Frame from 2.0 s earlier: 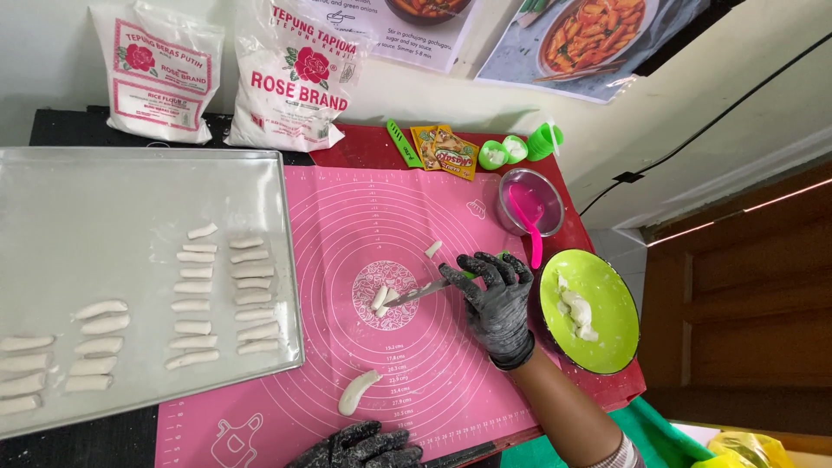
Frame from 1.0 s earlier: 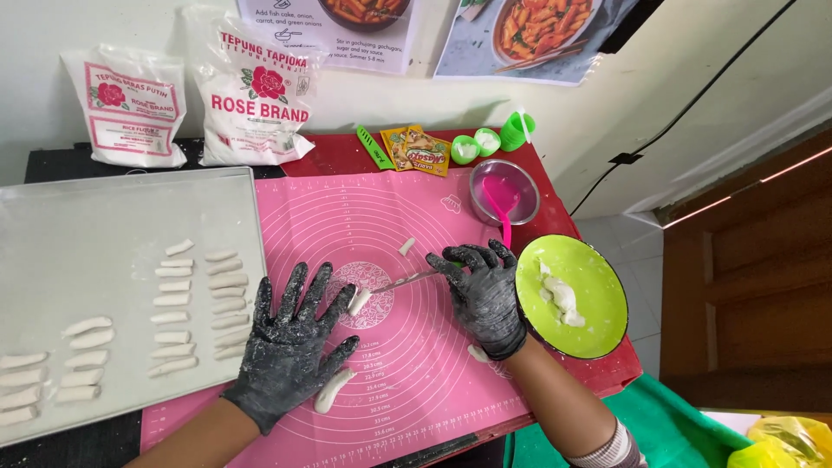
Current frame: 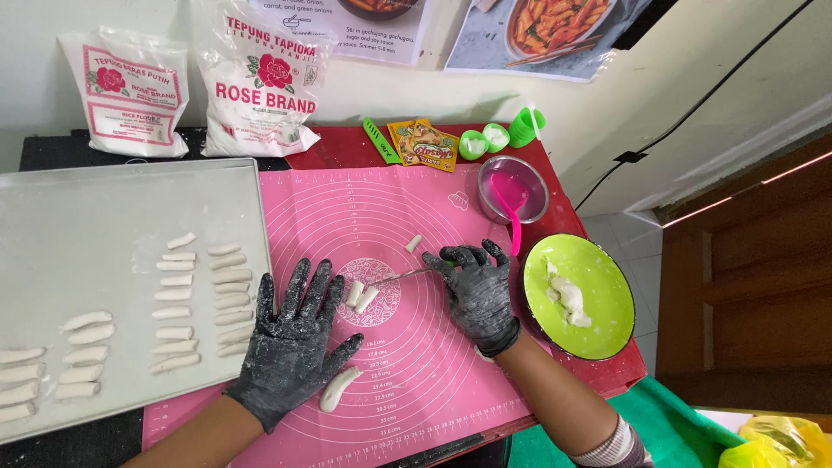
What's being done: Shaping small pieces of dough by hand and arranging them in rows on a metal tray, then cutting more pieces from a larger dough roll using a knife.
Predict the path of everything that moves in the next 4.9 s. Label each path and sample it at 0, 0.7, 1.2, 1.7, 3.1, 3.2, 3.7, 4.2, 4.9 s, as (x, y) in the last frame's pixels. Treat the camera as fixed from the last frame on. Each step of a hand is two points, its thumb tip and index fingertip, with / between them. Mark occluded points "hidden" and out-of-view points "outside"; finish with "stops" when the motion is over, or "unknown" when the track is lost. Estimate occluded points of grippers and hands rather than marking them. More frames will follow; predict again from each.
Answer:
knife with green handle: (424, 270) (419, 271) (420, 283) (438, 267) (418, 343) (418, 344) (419, 347) (418, 348) (457, 316)
short white dough piece: (367, 300) (368, 304) (376, 318) (377, 317) (373, 308) (373, 308) stops
left hand: (360, 340)/(341, 274) (359, 337)/(343, 276) (359, 340)/(343, 278) (377, 367)/(390, 317) (376, 363)/(374, 295) (375, 362)/(373, 293) (374, 359)/(373, 292) (375, 360)/(375, 293) (370, 350)/(361, 281)
right hand: (454, 280)/(424, 253) (460, 280)/(423, 256) (441, 276)/(411, 272) (456, 270)/(434, 257) (419, 352)/(398, 306) (420, 354)/(397, 304) (423, 357)/(396, 310) (422, 358)/(394, 309) (451, 310)/(456, 261)

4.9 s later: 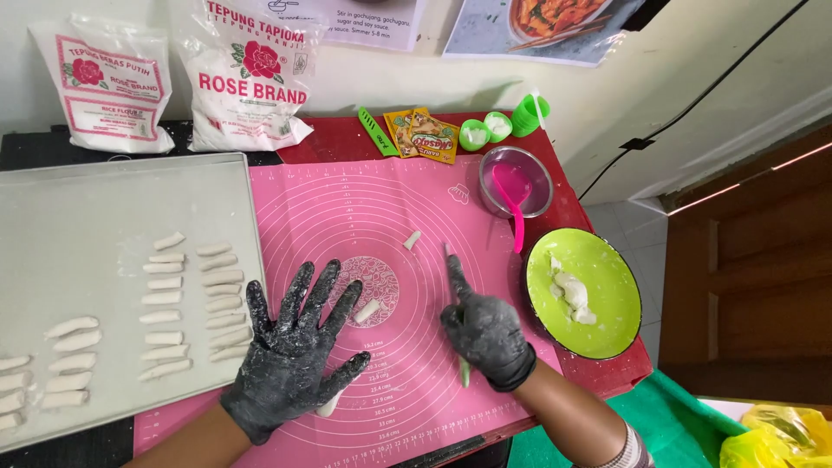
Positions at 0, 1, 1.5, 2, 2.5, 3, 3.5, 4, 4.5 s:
knife with green handle: (458, 316) (469, 315) (424, 321) stops
short white dough piece: (367, 311) (367, 311) (367, 311) (367, 311) (353, 327) (362, 319) (369, 310) (354, 326) (351, 339)
left hand: (368, 353)/(357, 283) (343, 339)/(325, 337) (316, 385)/(298, 378) (253, 336)/(229, 348) (264, 333)/(244, 333) (273, 332)/(254, 330) (270, 331)/(256, 325) stops
right hand: (452, 308)/(456, 258) (466, 269)/(476, 244) (464, 256)/(456, 232) (431, 277)/(416, 263) (352, 343)/(337, 320) (365, 327)/(356, 313) (377, 310)/(371, 296) (387, 342)/(338, 322) (349, 354)/(338, 337)

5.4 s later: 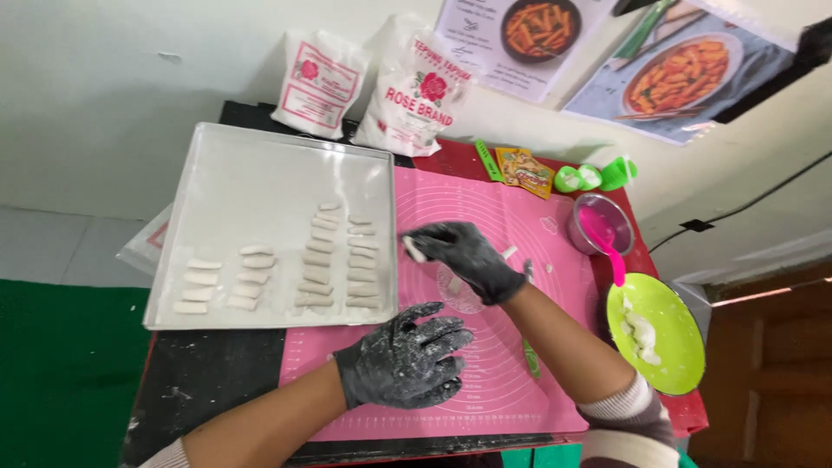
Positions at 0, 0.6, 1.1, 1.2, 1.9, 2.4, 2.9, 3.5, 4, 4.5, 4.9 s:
short white dough piece: (413, 248) (222, 238) (211, 249) stops
left hand: (463, 379)/(458, 363) (454, 371)/(423, 365) (447, 363)/(418, 364) (447, 361)/(419, 363) (444, 361)/(421, 364) (398, 272)/(401, 248) (412, 286)/(420, 265) (415, 292)/(426, 275) (418, 294)/(430, 273) (418, 297)/(434, 276) (418, 299)/(438, 279)
right hand: (412, 244)/(400, 235) (212, 226)/(223, 233) (205, 236)/(213, 242) (207, 238)/(219, 243) (200, 228)/(200, 219) (427, 223)/(414, 213) (527, 259)/(506, 239) (508, 263)/(503, 247) (556, 252)/(558, 242) (541, 267)/(543, 256) (535, 270)/(541, 259)

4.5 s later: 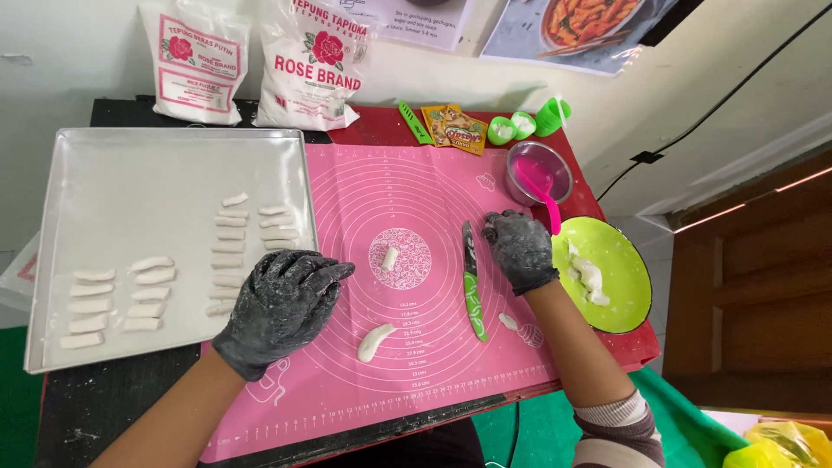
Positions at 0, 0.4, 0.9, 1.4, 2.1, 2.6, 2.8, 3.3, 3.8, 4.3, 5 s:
short white dough piece: (389, 259) (389, 259) (389, 259) (385, 254) (439, 239) (471, 230) (470, 223) (466, 229) (469, 236) (473, 244) (502, 238)
left hand: (339, 286)/(349, 261) (338, 287)/(354, 264) (338, 290)/(355, 267) (344, 291)/(358, 267) (349, 294)/(356, 271) (465, 366)/(465, 325) (491, 357)/(487, 301) (487, 352)/(486, 296) (480, 339)/(485, 296) (487, 346)/(485, 297) (492, 343)/(486, 297)
right hand: (487, 227)/(489, 216) (484, 231)/(489, 218) (395, 253)/(390, 240) (382, 264)/(379, 257) (472, 225)/(472, 214) (473, 226)/(464, 221) (472, 221)/(464, 214) (473, 234)/(469, 240) (469, 234)/(470, 241) (465, 249)/(473, 251) (497, 242)/(496, 234)

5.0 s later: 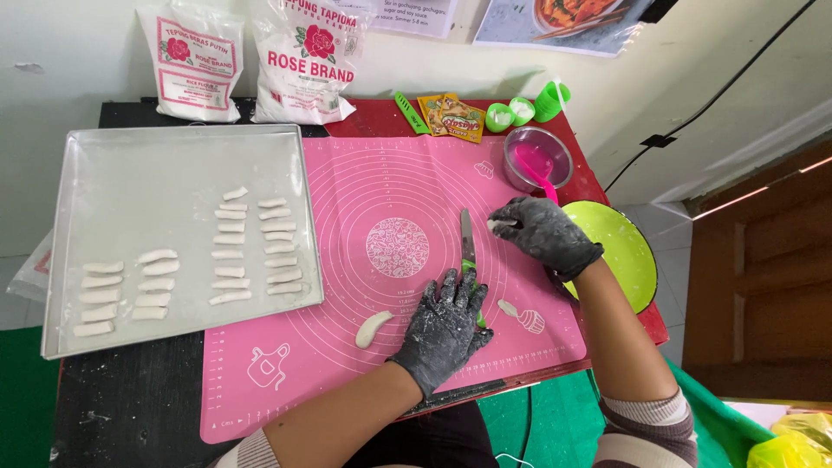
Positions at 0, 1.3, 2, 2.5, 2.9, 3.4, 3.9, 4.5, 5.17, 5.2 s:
short white dough piece: (498, 225) (472, 257) (491, 241) (503, 221) (477, 213) (465, 211) (460, 228) (465, 227) (473, 241) (475, 241)
left hand: (490, 331)/(484, 285) (483, 326)/(493, 296) (483, 323)/(474, 293) (451, 294)/(461, 277) (447, 297)/(449, 274) (445, 297)/(451, 269) stops
right hand: (493, 230)/(494, 221) (472, 257)/(473, 249) (494, 243)/(491, 235) (504, 223)/(509, 214) (477, 215)/(482, 207) (463, 214)/(466, 209) (463, 230)/(465, 225) (464, 226)/(465, 220) (476, 241)/(471, 232) (478, 240)/(473, 231)

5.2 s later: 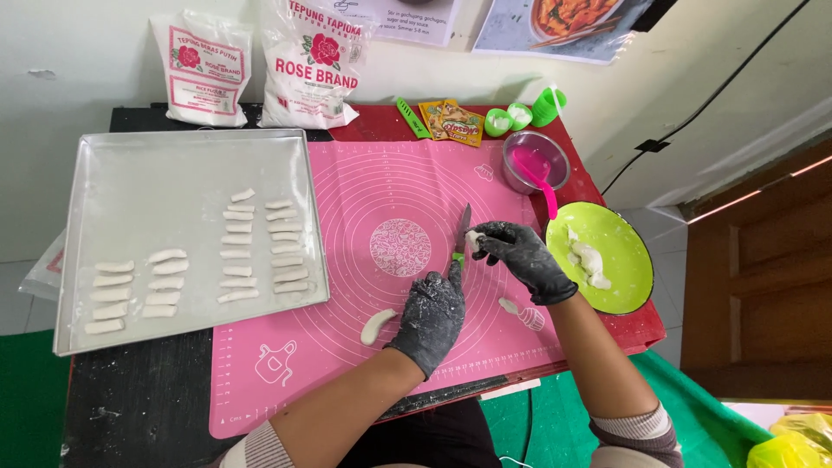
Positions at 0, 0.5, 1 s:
short white dough piece: (473, 241) (496, 232) (503, 232)
right hand: (477, 240)/(471, 231) (512, 230)/(496, 221) (507, 227)/(505, 218)

